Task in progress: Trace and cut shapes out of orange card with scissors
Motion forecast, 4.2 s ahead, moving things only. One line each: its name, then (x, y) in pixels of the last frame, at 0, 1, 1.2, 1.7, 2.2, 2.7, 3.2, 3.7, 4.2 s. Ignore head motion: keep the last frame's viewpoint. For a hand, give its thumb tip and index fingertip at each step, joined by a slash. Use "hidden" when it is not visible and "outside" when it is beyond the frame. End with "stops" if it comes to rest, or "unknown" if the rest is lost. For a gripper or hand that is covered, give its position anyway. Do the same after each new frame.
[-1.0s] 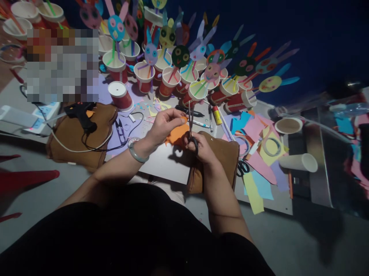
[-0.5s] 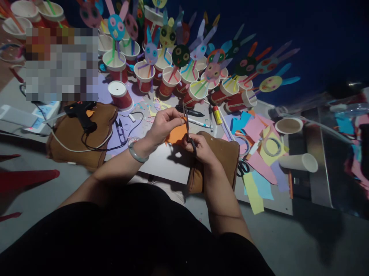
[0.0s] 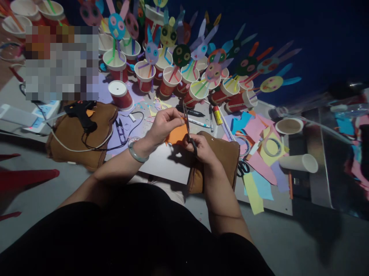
black-handled scissors: (189, 133) (191, 133) (202, 127) (206, 127) (205, 127) (200, 130) (191, 133) stops
small orange card circle: (184, 119) (184, 120) (187, 123) (195, 130) (195, 132) (188, 122) (187, 120) (185, 117) (186, 115)
left hand: (184, 121)/(179, 121) (186, 121)/(180, 121) (188, 122)/(185, 122) (196, 128)/(192, 131) (197, 131)/(190, 133) (189, 120)/(186, 122) (187, 118)/(182, 120) (185, 114)/(180, 118) (188, 112)/(181, 118)
right hand: (183, 145)/(188, 147) (185, 142)/(189, 146) (191, 135)/(192, 141) (193, 131)/(197, 133) (192, 133)/(196, 136) (195, 135)/(191, 140) (187, 142)/(188, 146) stops

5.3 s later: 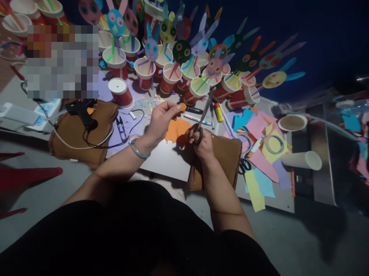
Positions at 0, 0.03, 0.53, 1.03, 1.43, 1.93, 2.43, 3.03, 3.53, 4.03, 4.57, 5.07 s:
black-handled scissors: (200, 125) (201, 124) (202, 124) (197, 124) (195, 124) (194, 123) (193, 125) (191, 124) (192, 124) stops
small orange card circle: (183, 107) (181, 104) (147, 122) (139, 127) (135, 130) hidden hidden hidden hidden hidden hidden hidden
black hot glue gun: (83, 111) (83, 111) (83, 111) (83, 111) (83, 111) (83, 111) (83, 111) (83, 111) (83, 111) (86, 98) (96, 101) (96, 101)
left hand: (184, 103)/(178, 110) (182, 99)/(176, 108) (149, 121)/(144, 121) unknown
right hand: (190, 130)/(191, 138) (192, 129)/(192, 137) (194, 129)/(192, 135) (189, 126)/(189, 133) (186, 125)/(188, 132) (185, 127)/(187, 133) (183, 127)/(187, 134) (181, 127)/(186, 134) (183, 127)/(186, 134) stops

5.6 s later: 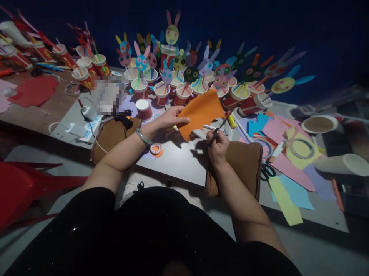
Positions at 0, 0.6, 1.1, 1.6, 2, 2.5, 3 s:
black-handled scissors: (218, 130) (209, 119) (204, 123) (209, 122) (205, 124) (206, 123) (190, 129)
orange card sheet: (200, 113) (194, 99) (193, 102) (197, 98) (187, 111) (175, 111) (165, 97)
left hand: (192, 118)/(192, 113) (190, 109)/(188, 105) (190, 117)/(190, 113) (186, 112)/(190, 116) (194, 128)/(193, 126) (188, 115)/(186, 116) (184, 110)/(182, 113)
right hand: (207, 132)/(208, 137) (196, 121)/(194, 125) (193, 126)/(196, 131) (196, 126)/(199, 131) (192, 128)/(196, 131) (193, 128)/(196, 132) (180, 139)/(182, 138)

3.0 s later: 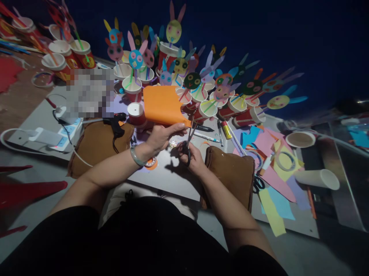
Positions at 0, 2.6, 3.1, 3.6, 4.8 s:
orange card sheet: (164, 106) (171, 125) (172, 126) (171, 127) (170, 123)
left hand: (186, 123)/(182, 124) (188, 132)/(183, 136) (188, 134)/(184, 135) (186, 134)/(184, 133) (188, 132)/(184, 126)
right hand: (178, 154)/(179, 150) (182, 152)/(182, 156) stops

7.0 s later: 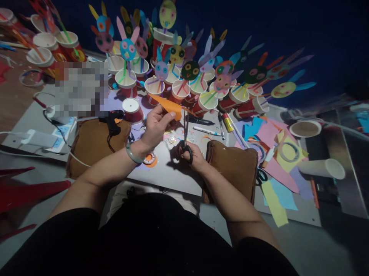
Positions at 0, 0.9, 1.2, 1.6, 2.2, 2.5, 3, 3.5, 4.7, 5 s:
orange card sheet: (169, 106) (182, 108) (181, 107) (179, 108) (191, 114) (190, 119) (186, 116) (189, 115) (187, 119) (187, 119)
left hand: (177, 111)/(173, 110) (185, 121)/(182, 120) (184, 121)/(181, 119) (184, 120)/(179, 119) (190, 122)/(180, 124) (189, 121)/(180, 122) (187, 121)/(179, 123) (188, 124)/(178, 127) stops

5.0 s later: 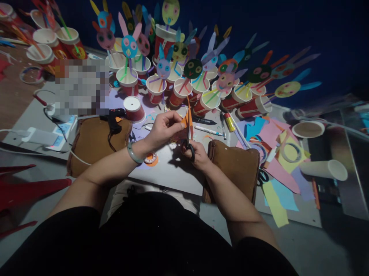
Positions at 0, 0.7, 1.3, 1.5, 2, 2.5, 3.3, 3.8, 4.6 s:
orange card sheet: (190, 118) (191, 115) (190, 115) (188, 120) (185, 122) (184, 118) (187, 121) (187, 120) (196, 125)
left hand: (190, 124)/(179, 126) (185, 123)/(179, 125) (184, 122)/(180, 123) (185, 121)/(180, 123) (184, 121)/(178, 123) (174, 106)/(168, 111) (177, 110)/(172, 115) (179, 109)/(173, 114) (185, 120)/(178, 124)
right hand: (181, 150)/(186, 153) (180, 150)/(188, 152) (181, 151)/(188, 152) (180, 151)/(188, 153) (184, 157)/(185, 156) (186, 162)/(190, 161) (190, 157)/(189, 157) (190, 157)/(189, 158) (188, 152)/(188, 155)

